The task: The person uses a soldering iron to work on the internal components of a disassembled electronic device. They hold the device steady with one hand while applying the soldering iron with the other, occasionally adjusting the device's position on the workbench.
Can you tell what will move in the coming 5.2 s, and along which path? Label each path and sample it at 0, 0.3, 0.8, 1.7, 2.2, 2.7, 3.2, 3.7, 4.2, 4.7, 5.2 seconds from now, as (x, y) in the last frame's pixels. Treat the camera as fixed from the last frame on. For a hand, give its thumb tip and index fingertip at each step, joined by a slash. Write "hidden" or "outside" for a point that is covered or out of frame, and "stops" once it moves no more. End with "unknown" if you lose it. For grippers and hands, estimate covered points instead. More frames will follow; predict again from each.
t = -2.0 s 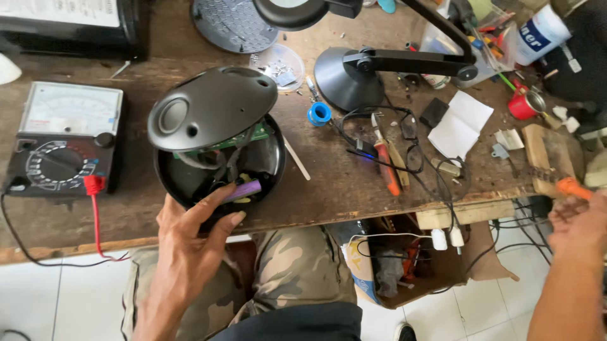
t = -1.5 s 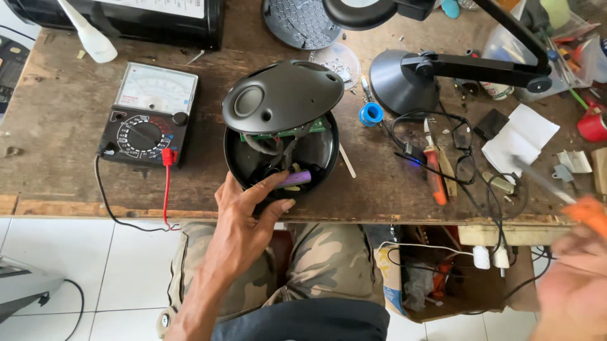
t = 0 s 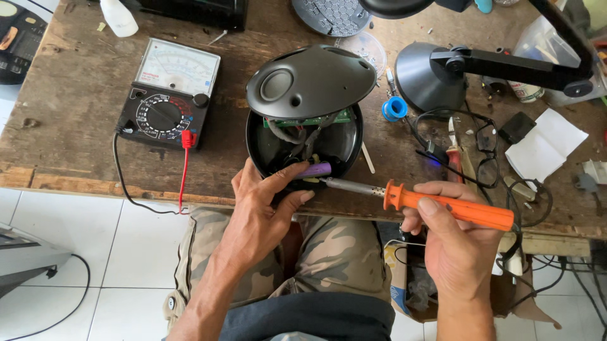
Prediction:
orange soldering iron: (414, 200) (483, 196) (603, 222) outside outside stops
crumpled clear plastic bag: (421, 289) (421, 289) (421, 289) (421, 289) (421, 289) (421, 289) (438, 286) (414, 294) (423, 286) stops
right hand: (428, 204)/(422, 192) (499, 206)/(492, 193) outside outside outside (419, 287)/(428, 280) (437, 303)/(450, 291) (410, 266)/(414, 272) (425, 253)/(442, 235) (447, 253)/(450, 259) (435, 258)/(443, 266)

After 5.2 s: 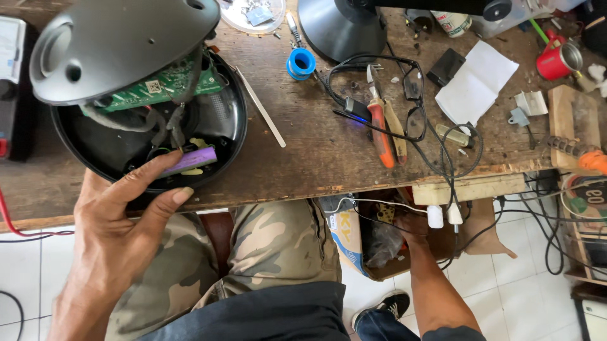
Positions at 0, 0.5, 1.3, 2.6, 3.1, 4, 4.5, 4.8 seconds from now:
cardboard box: (403, 232) (403, 232) (403, 232) (403, 232) (403, 232) (396, 227) (391, 229) (387, 229)
crumpled clear plastic bag: (383, 244) (383, 244) (383, 244) hidden (385, 243) (395, 241) stops
left hand: (183, 192)/(171, 155) (181, 191)/(170, 156) (182, 184)/(167, 148) (184, 185)/(171, 150) (183, 186)/(171, 154) (160, 186)/(153, 149) stops
right hand: (393, 213)/(401, 219) (439, 212)/(437, 207) (408, 229)/(442, 224) (359, 208)/(377, 191) (404, 192)/(400, 190) (322, 223)/(328, 205) (311, 223)/(322, 204) (312, 219)/(320, 205)

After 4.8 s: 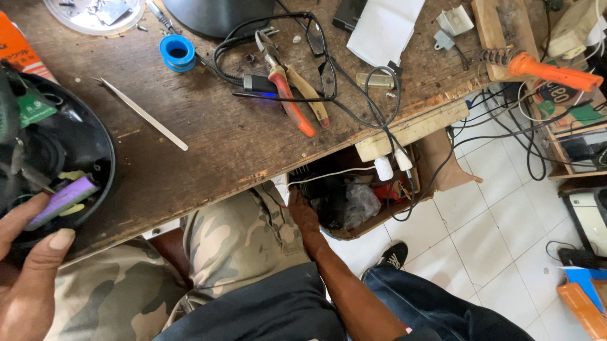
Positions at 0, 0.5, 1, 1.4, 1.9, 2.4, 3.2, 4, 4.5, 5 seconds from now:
crumpled clear plastic bag: (360, 204) (360, 204) (360, 204) (365, 190) (349, 198) (349, 198) (381, 184) (346, 183) (346, 209) (346, 209)
small yellow circuit board: hidden hidden hidden hidden hidden hidden hidden (388, 196) (388, 196) (348, 195)
left hand: (63, 230)/(44, 193) (67, 227)/(43, 192) (72, 224)/(46, 189) (72, 225)/(46, 189) (76, 225)/(51, 192) (74, 225)/(47, 189) (74, 226)/(51, 191) (74, 223)/(51, 188) (75, 225)/(52, 190) (69, 229)/(48, 192)
right hand: (291, 201)/(294, 185) (296, 199)/(312, 180) (330, 208)/(339, 202) (348, 196)/(347, 198) (370, 185)/(361, 176) (322, 151)/(317, 153) (402, 163)/(403, 162) (340, 204)/(335, 201) (394, 185)/(402, 178) (355, 176)/(357, 180)

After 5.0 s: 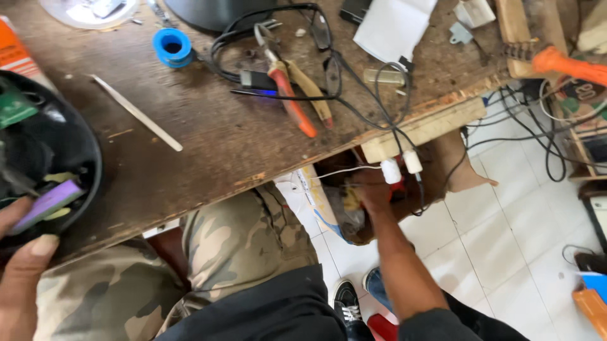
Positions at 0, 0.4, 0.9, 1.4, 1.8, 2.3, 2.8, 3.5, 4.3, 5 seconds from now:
cardboard box: (370, 192) (370, 192) (370, 192) (370, 192) (370, 192) (370, 192) (370, 192) (370, 192) (362, 193) (362, 208)
small yellow circuit board: (351, 198) (338, 194) stops
crumpled red-orange wrapper: (379, 198) (379, 198) (379, 198) (359, 199) (371, 198) stops
left hand: (49, 237)/(29, 198) (48, 235)/(30, 195) (49, 235)/(28, 198) (43, 235)/(7, 204) (42, 232)/(11, 200) (44, 232)/(11, 201) (46, 229)/(10, 201) (45, 230)/(11, 200) (49, 234)/(11, 201) (52, 233)/(14, 195)
right hand: (359, 178)/(361, 182) (345, 172)/(348, 179) (329, 174)/(338, 169) (372, 169)/(372, 161) (349, 167)/(348, 146) (320, 175)/(340, 157) (313, 173)/(337, 160) (315, 174)/(338, 162) (320, 242)/(324, 227) (582, 51)/(550, 64)

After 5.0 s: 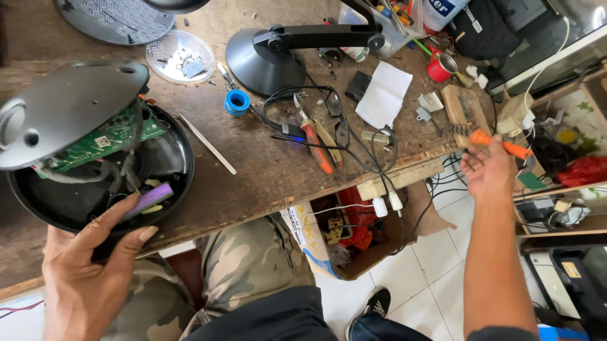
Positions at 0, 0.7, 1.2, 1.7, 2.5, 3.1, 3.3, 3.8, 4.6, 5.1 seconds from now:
orange soldering iron: (487, 140) (464, 181) (296, 211) (80, 252) (46, 297) (21, 279) (18, 280) (21, 277) (31, 271) (25, 273)
left hand: (144, 230)/(128, 196) (144, 232)/(126, 200) (113, 244)/(129, 200) (142, 236)/(128, 204) stops
right hand: (499, 137)/(482, 143) (471, 171)/(453, 176) (366, 175)/(354, 179) (255, 189)/(255, 183) (282, 207)/(273, 192) (234, 198)/(234, 190) (230, 199)/(231, 190) stops

